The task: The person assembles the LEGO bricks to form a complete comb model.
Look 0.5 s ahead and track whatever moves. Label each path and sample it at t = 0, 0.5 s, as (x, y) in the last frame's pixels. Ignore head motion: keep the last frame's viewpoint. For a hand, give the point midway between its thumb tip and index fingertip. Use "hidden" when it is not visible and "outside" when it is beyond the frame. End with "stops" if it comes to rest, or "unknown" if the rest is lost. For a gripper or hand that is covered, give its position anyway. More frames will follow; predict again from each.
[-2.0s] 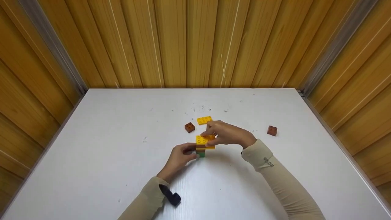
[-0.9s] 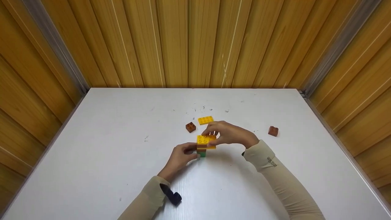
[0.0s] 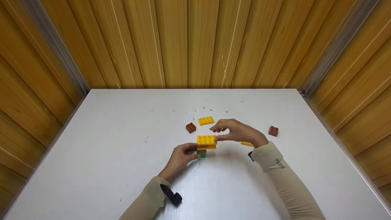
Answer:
right hand: (216, 138) (232, 131)

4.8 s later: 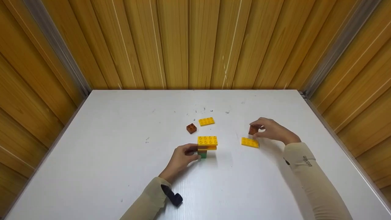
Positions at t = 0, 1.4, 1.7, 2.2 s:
brown square LEGO brick: (254, 130) (228, 131) (223, 131) (215, 133)
right hand: (256, 133) (230, 135) (225, 136) (217, 137)

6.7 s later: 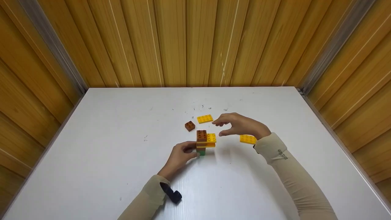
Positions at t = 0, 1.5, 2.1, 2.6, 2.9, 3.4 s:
flat yellow LEGO plate: (248, 139) (248, 139) (248, 139) (247, 138) (245, 139) (238, 137)
right hand: (219, 133) (246, 138) (249, 142) (248, 141) (246, 141) (239, 140)

